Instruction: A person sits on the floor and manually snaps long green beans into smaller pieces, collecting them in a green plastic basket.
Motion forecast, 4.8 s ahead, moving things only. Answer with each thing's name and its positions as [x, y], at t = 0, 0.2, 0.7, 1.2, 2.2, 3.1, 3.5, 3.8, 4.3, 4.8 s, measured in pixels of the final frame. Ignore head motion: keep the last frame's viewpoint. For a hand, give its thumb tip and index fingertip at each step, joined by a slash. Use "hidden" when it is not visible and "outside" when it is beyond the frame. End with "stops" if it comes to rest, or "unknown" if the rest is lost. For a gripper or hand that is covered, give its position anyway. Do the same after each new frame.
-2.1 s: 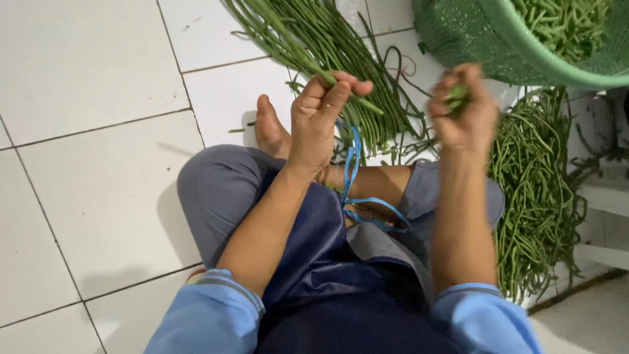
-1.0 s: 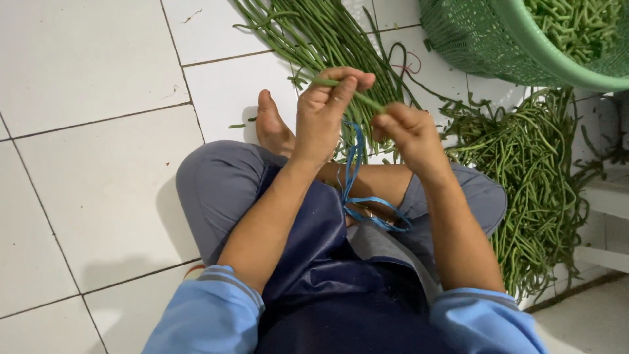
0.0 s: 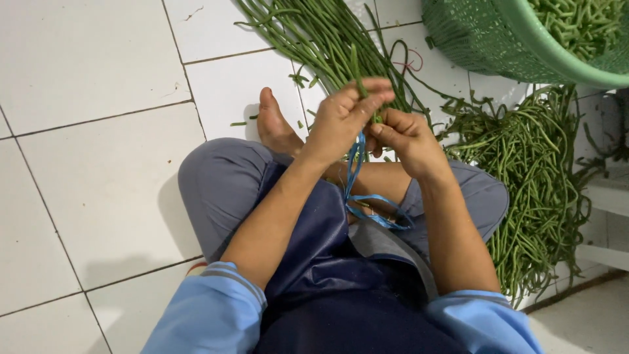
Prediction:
long green bean: [363, 90] [370, 95] [360, 97] [375, 97] hidden hidden hidden hidden hidden hidden
long green bean: hidden hidden hidden hidden hidden [315, 72] [323, 67] [335, 72] [325, 72] [323, 67]
left hand: [382, 98]/[394, 88] [362, 83]/[375, 81] [368, 85]/[378, 90] [354, 76]/[374, 80] [358, 95]/[370, 85] [378, 174]/[368, 174] [384, 106]/[386, 101] [375, 92]/[384, 90] [355, 81]/[364, 78] [354, 80]/[363, 74]
right hand: [371, 127]/[370, 132] [400, 107]/[389, 112] [388, 111]/[378, 107] [396, 111]/[389, 110] [553, 32]/[569, 18] [356, 120]/[362, 121] [403, 93]/[399, 100] [394, 126]/[380, 132] [417, 138]/[409, 149] [389, 146]/[379, 144]

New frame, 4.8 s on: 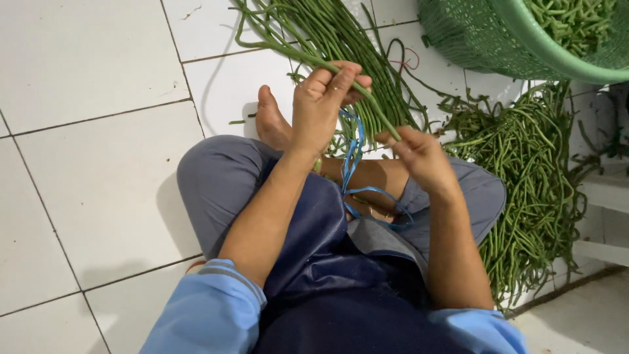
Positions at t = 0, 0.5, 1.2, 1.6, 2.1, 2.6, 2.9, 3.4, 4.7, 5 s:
long green bean: [319, 62] [319, 66] [317, 62] [312, 49] [305, 70] [318, 58] [316, 66] [300, 62] [312, 47] [315, 47]
left hand: [351, 73]/[359, 67] [366, 82]/[375, 79] [366, 82]/[374, 81] [373, 89]/[377, 78] [364, 86]/[373, 79] [378, 96]/[384, 92] [354, 76]/[363, 70] [367, 84]/[372, 86] [356, 77]/[360, 70] [360, 78]/[365, 75]
right hand: [386, 141]/[376, 139] [407, 116]/[398, 124] [408, 106]/[398, 102] [371, 127]/[370, 130] [414, 99]/[406, 109] [369, 125]/[367, 126] [388, 118]/[382, 129] [373, 119]/[364, 116] [380, 112]/[377, 122] [415, 93]/[407, 98]

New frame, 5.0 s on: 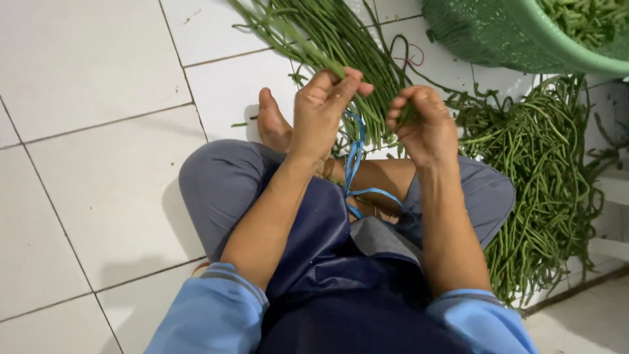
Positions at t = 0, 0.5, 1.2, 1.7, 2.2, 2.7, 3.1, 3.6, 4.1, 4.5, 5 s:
long green bean: [310, 49] [313, 47] [345, 52] [343, 62] [322, 55] [358, 60] [330, 66] [340, 75] [342, 75] [354, 77] [370, 97]
left hand: [356, 79]/[363, 76] [350, 77]/[353, 69] [366, 86]/[371, 79] [368, 86]/[374, 84] [356, 83]/[363, 77] [379, 95]/[383, 94] [353, 81]/[358, 74] [360, 79]/[365, 69] [352, 77]/[362, 72] [368, 85]/[375, 80] [360, 81]/[370, 84]
right hand: [415, 92]/[408, 97] [370, 116]/[370, 128] [366, 120]/[363, 124] [385, 106]/[376, 104] [412, 90]/[406, 98] [371, 118]/[366, 124] [410, 95]/[404, 103] [375, 113]/[374, 120] [409, 83]/[396, 88] [365, 116]/[365, 116] [391, 91]/[383, 94]

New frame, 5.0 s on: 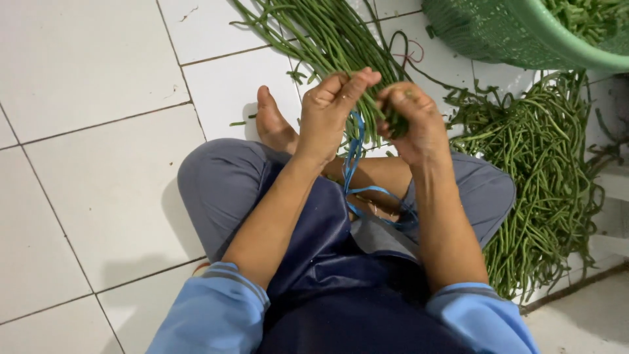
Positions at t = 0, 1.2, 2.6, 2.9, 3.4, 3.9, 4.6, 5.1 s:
long green bean: hidden hidden hidden [337, 67] [359, 72] [438, 103] [520, 142] [490, 139]
left hand: [364, 82]/[374, 86] [358, 80]/[365, 72] [368, 141]/[361, 139] [364, 160]/[359, 164] [370, 130]/[360, 129] [455, 135]/[460, 121] [522, 209]/[532, 195] [527, 201]/[531, 186]
right hand: [395, 92]/[387, 95] outside [467, 50]/[454, 47] [365, 117]/[376, 115] [398, 108]/[394, 112] [476, 174]/[431, 182] [455, 224]/[442, 221] [481, 207]/[465, 206]

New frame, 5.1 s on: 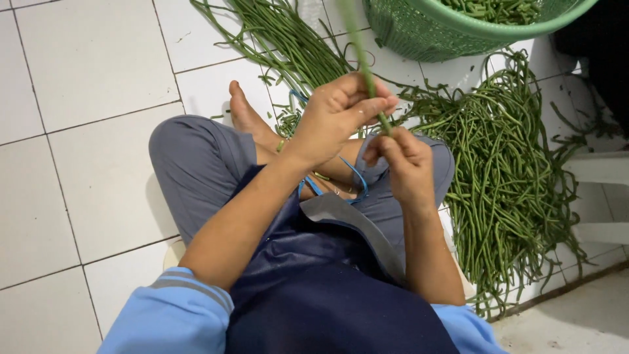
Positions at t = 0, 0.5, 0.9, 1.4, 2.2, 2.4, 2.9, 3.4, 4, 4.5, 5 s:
long green bean: [364, 64] [318, 68] [331, 66] [331, 60] [298, 78] [286, 81] [294, 79] [303, 81] [290, 76] [314, 78] [315, 92]
left hand: [388, 100]/[390, 89] [367, 119]/[370, 110] outside [340, 87]/[341, 75] [332, 106]/[334, 95] [330, 110]/[332, 99] [331, 110]/[333, 100] [337, 117]/[340, 110] [338, 116]/[344, 111] [338, 117]/[344, 111] [344, 118]/[349, 117]
right hand: [386, 139]/[376, 142] [365, 138]/[358, 139] [363, 142]/[358, 149] [363, 138]/[356, 141] [365, 144]/[360, 143] [388, 129]/[379, 127] [358, 149]/[353, 147] [364, 139]/[355, 134] [385, 128]/[375, 133] [348, 152]/[344, 153] [360, 134]/[353, 135]

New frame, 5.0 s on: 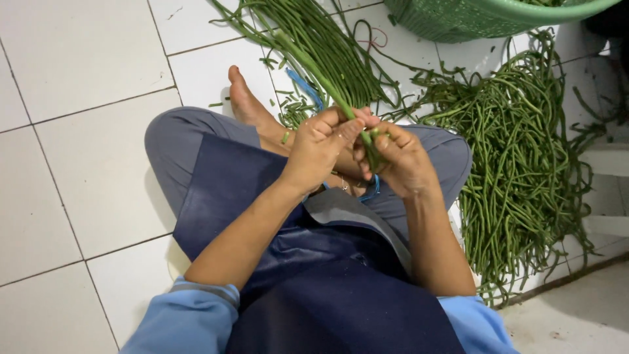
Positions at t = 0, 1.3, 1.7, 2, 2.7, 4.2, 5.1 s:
long green bean: [329, 88] [345, 104] [344, 115] [355, 123] [360, 138] hidden hidden
left hand: [363, 121]/[369, 120] [356, 116]/[359, 107] [344, 107]/[354, 106] [360, 121]/[365, 117] [360, 115]/[365, 112] [285, 99]/[288, 88] [296, 98]/[301, 91]
right hand: [377, 135]/[369, 134] [352, 152]/[351, 148] [408, 116]/[395, 119] [360, 147]/[358, 141] [363, 144]/[360, 139] unknown

